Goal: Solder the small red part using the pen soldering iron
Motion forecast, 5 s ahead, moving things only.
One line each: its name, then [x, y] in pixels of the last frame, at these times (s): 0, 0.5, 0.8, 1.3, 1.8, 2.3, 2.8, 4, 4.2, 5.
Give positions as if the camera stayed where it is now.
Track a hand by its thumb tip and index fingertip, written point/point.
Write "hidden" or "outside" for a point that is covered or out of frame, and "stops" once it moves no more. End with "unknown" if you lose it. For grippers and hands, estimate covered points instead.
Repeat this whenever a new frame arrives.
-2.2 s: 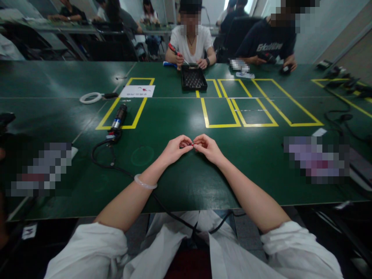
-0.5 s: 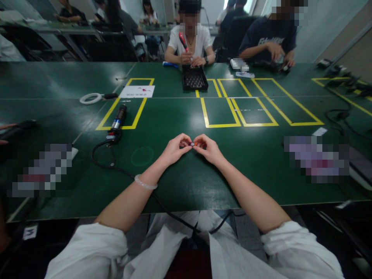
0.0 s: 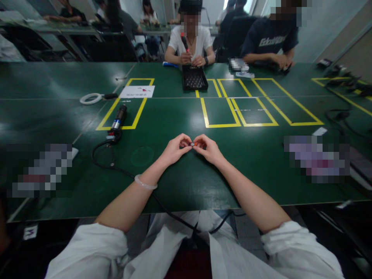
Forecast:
black corded pen tool with blue label: [117, 123] [117, 123] [117, 123] [119, 118] [122, 122] [174, 126] [189, 132] [189, 132] [189, 131] [113, 122]
small red part with metal tip: [192, 144] [192, 144] [192, 144] [193, 143] [193, 144] [193, 145] [194, 146] [190, 145] [185, 144] hidden
left hand: [193, 147]/[191, 144] [193, 147]/[191, 144] [193, 147]/[191, 144] [136, 127]/[122, 119] [136, 136]/[126, 130] [178, 144]/[173, 132] [190, 151]/[187, 136] [191, 147]/[186, 134] [188, 147]/[184, 133] [120, 133]/[109, 131]

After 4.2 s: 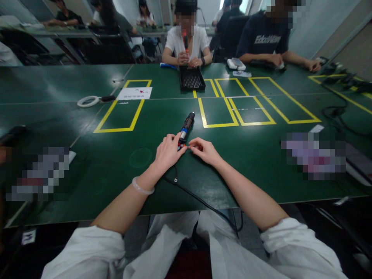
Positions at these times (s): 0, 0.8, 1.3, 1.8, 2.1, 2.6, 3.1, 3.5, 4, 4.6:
black corded pen tool with blue label: [185, 131] [110, 124] [109, 124] stops
small red part with metal tip: [183, 145] hidden hidden [176, 134] [190, 145] stops
left hand: [186, 147]/[181, 134] [117, 135]/[107, 133] [115, 135]/[108, 136] [176, 136]/[178, 133] [192, 146]/[190, 146] [188, 142]/[189, 145] [191, 147]/[190, 145] stops

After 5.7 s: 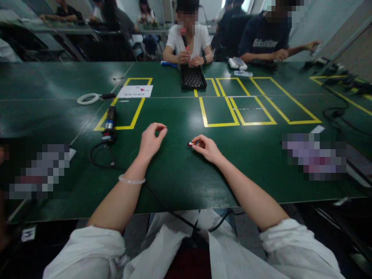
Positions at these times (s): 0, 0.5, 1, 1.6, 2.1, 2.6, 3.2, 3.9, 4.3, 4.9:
black corded pen tool with blue label: [109, 124] [110, 123] [124, 124] [183, 130] [188, 133] [189, 134] [188, 132] [119, 121] [107, 123] [108, 125]
small red part with metal tip: [191, 144] [191, 144] [190, 145] [193, 144] [192, 146] [191, 147] [188, 147] [137, 139] [111, 135] [185, 138]
left hand: [166, 130]/[166, 129] [120, 134]/[104, 131] [138, 137]/[125, 132] [185, 149]/[180, 135] [189, 153]/[186, 138] [190, 154]/[188, 138] [190, 149]/[186, 134] [124, 133]/[114, 127] [118, 136]/[107, 133] [185, 141]/[186, 137]

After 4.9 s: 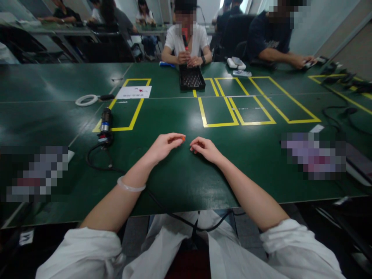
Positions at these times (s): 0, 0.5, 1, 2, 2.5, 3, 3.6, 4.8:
black corded pen tool with blue label: [105, 126] [105, 126] [105, 126] [105, 126] [105, 125] [116, 125] [184, 131] [189, 133]
small red part with metal tip: [184, 139] [190, 145] [190, 144] [189, 145] [190, 146] [189, 145] [194, 146] [193, 148]
left hand: [184, 141]/[185, 138] [189, 141]/[190, 145] [191, 147]/[189, 144] [189, 145]/[187, 139] [121, 135]/[103, 131] [132, 137]/[121, 134] [186, 151]/[183, 137] [193, 150]/[187, 136]

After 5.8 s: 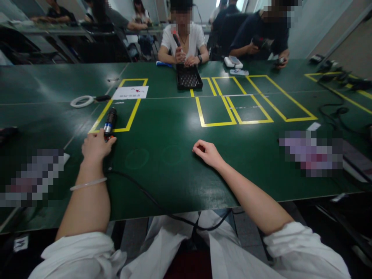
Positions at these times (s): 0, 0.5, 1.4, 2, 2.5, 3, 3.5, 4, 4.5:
left hand: [117, 137]/[105, 132] [111, 136]/[104, 136] [191, 149]/[190, 148] [191, 150]/[189, 147] [190, 151]/[189, 148] [191, 153]/[189, 149] [190, 151]/[189, 148] [130, 134]/[116, 126] [127, 141]/[115, 134]

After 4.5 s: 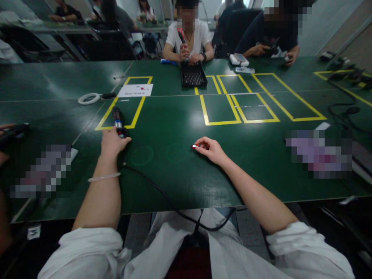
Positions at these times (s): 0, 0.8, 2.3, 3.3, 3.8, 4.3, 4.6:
black corded pen tool with blue label: [119, 124] [192, 132] [179, 128] [113, 122] stops
small red part with metal tip: [195, 146] [199, 146] [176, 144] [183, 143] [187, 142] [194, 145] [195, 145]
left hand: [132, 138]/[121, 131] [193, 155]/[190, 135] [179, 146]/[174, 131] [118, 132]/[109, 131] [190, 140]/[188, 138] [194, 142]/[194, 147] [196, 146]/[195, 147]

